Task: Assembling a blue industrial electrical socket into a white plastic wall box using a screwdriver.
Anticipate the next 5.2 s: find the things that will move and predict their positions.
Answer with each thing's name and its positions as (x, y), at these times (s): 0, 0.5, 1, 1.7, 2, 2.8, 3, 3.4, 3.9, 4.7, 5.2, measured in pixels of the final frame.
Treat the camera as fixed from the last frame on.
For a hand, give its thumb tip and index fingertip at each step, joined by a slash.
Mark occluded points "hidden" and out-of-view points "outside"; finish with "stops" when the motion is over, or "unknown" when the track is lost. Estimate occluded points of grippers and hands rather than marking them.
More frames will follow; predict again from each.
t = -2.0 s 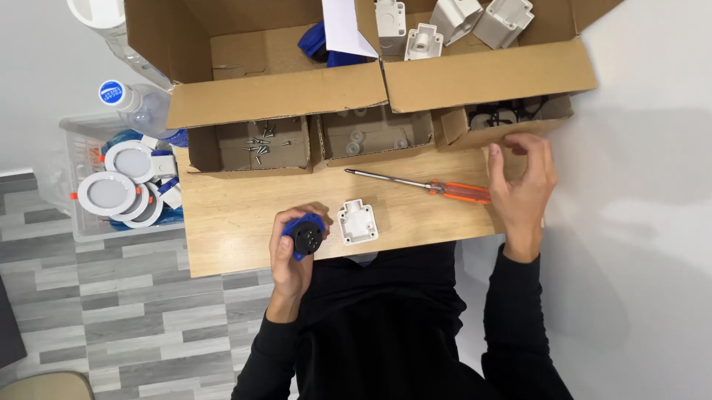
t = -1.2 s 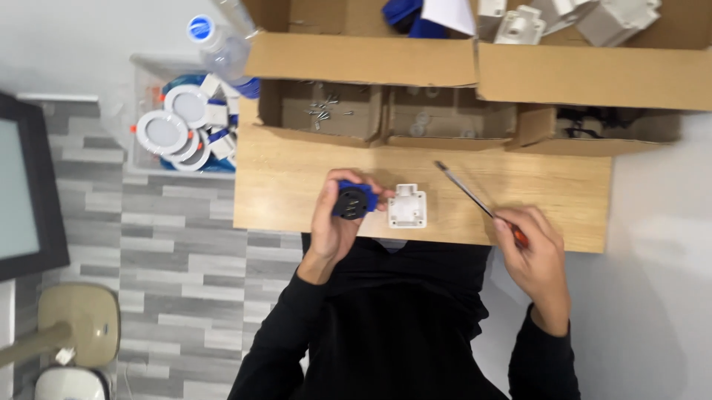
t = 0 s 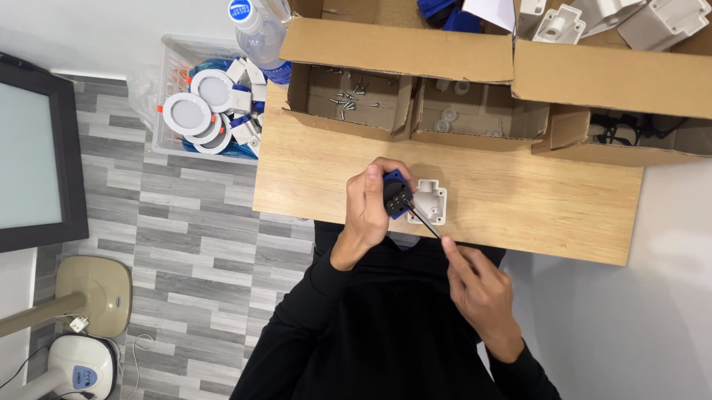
blue socket with black terminal back: (396, 194) (392, 200) (388, 193) (396, 184) (396, 186) (387, 183) (388, 184) (388, 184) (384, 181) (393, 187) (385, 187)
orange-handled screwdriver: (444, 240) (420, 254) (442, 247) (433, 236) (426, 243) (424, 237) (426, 236) (422, 243) (425, 236) (427, 239) (435, 234)
left hand: (375, 167)/(409, 180) (371, 167)/(411, 190) (365, 162)/(401, 176) (372, 156)/(410, 168) (377, 155)/(409, 173) (360, 154)/(398, 166) (360, 158)/(398, 168) (364, 154)/(401, 169) (354, 154)/(394, 165) (367, 158)/(407, 174) (356, 158)/(397, 170)
right hand: (462, 254)/(447, 239) (429, 277)/(421, 246) (448, 267)/(446, 242) (450, 249)/(435, 234) (430, 260)/(426, 232) (432, 251)/(421, 232) (438, 247)/(423, 228) (427, 253)/(413, 231) (434, 250)/(423, 229) (431, 250)/(420, 227) (440, 244)/(430, 222)

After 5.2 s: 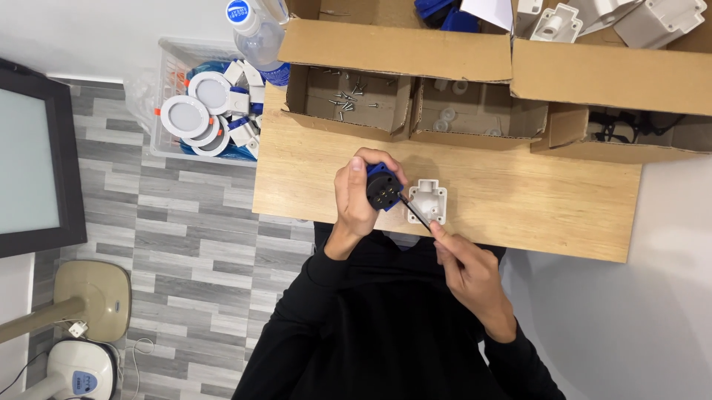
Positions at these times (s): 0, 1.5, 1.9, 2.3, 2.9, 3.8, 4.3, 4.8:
blue socket with black terminal back: (383, 188) (366, 173) (389, 190) (390, 203) (424, 213) (427, 219) (429, 225) (434, 231)
orange-handled screwdriver: (434, 233) (521, 191) (518, 184) stops
left hand: (354, 158)/(395, 170) (377, 194)/(368, 147) (394, 220)/(366, 155) (378, 225)/(387, 171) (399, 218)/(433, 182) (412, 226)/(441, 186) (446, 258)/(441, 190) (458, 259)/(449, 198)
right hand: (439, 243)/(428, 222) (530, 200)/(509, 187) (520, 187)/(495, 179) (513, 187)/(502, 177) (428, 244)/(447, 210) (420, 238)/(442, 211) (432, 243)/(441, 213) (438, 244)/(440, 219)

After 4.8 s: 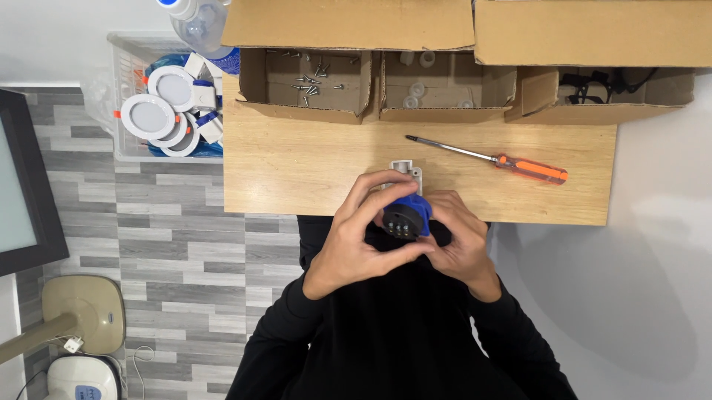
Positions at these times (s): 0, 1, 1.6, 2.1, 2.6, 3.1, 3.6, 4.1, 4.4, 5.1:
blue socket with black terminal back: (407, 218) (412, 236) (399, 229) (401, 234) (405, 221) (409, 214) (414, 211) (410, 205) (404, 203) (337, 166)
left hand: (433, 245)/(417, 183) (388, 262)/(438, 209) (378, 249)/(423, 190) (403, 263)/(424, 192) (407, 230)/(418, 189) (422, 254)/(415, 176) (414, 224)/(416, 194) (414, 227)/(410, 177) (406, 225)/(398, 175) (360, 187)/(319, 158)
right hand: (414, 231)/(415, 204) (458, 198)/(449, 192) (434, 236)/(432, 224) (412, 253)/(413, 261) (429, 233)/(432, 200) (433, 218)/(436, 203) (426, 219)/(430, 188) (422, 224)/(426, 207) (429, 224)/(441, 185) (449, 190)/(456, 168)

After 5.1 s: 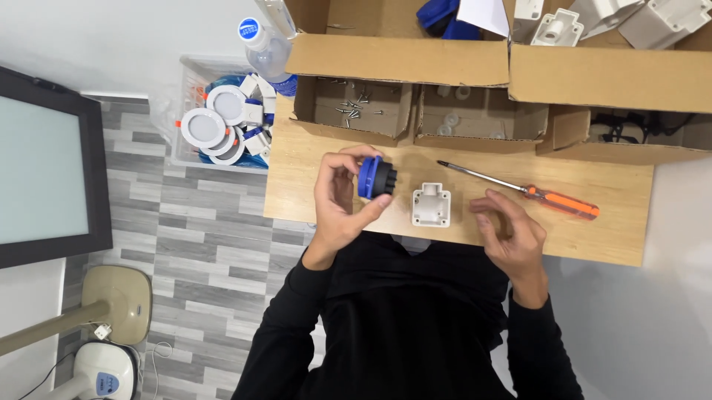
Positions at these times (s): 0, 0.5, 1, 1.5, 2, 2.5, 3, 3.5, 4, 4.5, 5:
blue socket with black terminal back: (376, 178) (358, 142) (385, 7) (413, 36) hidden hidden hidden hidden hidden hidden hidden
white plastic wall box: (431, 207) (431, 207) (431, 207) (431, 207) (433, 204) (441, 202) (448, 195) (432, 193) (437, 198) stops
left hand: (395, 198)/(360, 169) (385, 160)/(345, 121) (404, 33)/outside (442, 45)/(435, 11) (457, 237)/(445, 170) (451, 231)/(429, 177) (445, 222)/(439, 158) (446, 230)/(424, 160) (442, 210)/(434, 169) stops
right hand: (478, 212)/(486, 191) (474, 212)/(478, 194) (477, 214)/(482, 197) (476, 210)/(476, 203) (471, 204)/(472, 194) (481, 217)/(467, 173) (439, 219)/(472, 176) (434, 223)/(458, 186) (446, 225)/(460, 183) stops

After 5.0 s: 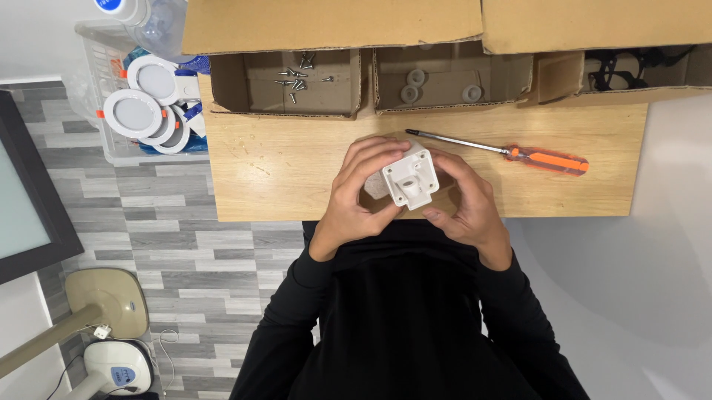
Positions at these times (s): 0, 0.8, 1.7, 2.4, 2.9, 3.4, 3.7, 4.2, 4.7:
white plastic wall box: (411, 179) (409, 176) (410, 178) (409, 177) (410, 183) (429, 170) (414, 172) (418, 176) (410, 174)
left hand: (414, 192)/(404, 151) (413, 192)/(403, 149) (413, 193)/(404, 149) (414, 193)/(404, 149) (420, 202)/(406, 154) (435, 229)/(415, 141) (429, 207)/(407, 137) (430, 223)/(418, 151) (408, 199)/(402, 135)
right hand: (425, 206)/(433, 157) (424, 204)/(432, 155) (423, 204)/(429, 157) (423, 204)/(430, 156) (426, 212)/(438, 152) (424, 208)/(466, 147) (408, 202)/(440, 156) (425, 207)/(458, 139) (411, 205)/(442, 158)

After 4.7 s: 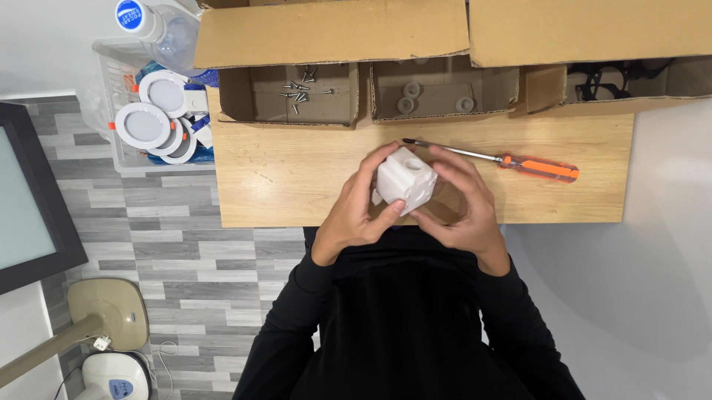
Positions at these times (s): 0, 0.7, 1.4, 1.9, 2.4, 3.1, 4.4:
white plastic wall box: (405, 180) (411, 193) (429, 178) outside outside stops
left hand: (403, 203)/(396, 142) (413, 226)/(403, 145) (402, 211)/(408, 194) (408, 220)/(397, 215) (412, 235)/(391, 229) (322, 255)/(315, 249) (234, 140)/(221, 128)
right hand: (406, 209)/(433, 163) (410, 224)/(427, 163) (430, 208)/(437, 163) outside outside (369, 211)/(372, 201) (371, 195)/(374, 189)

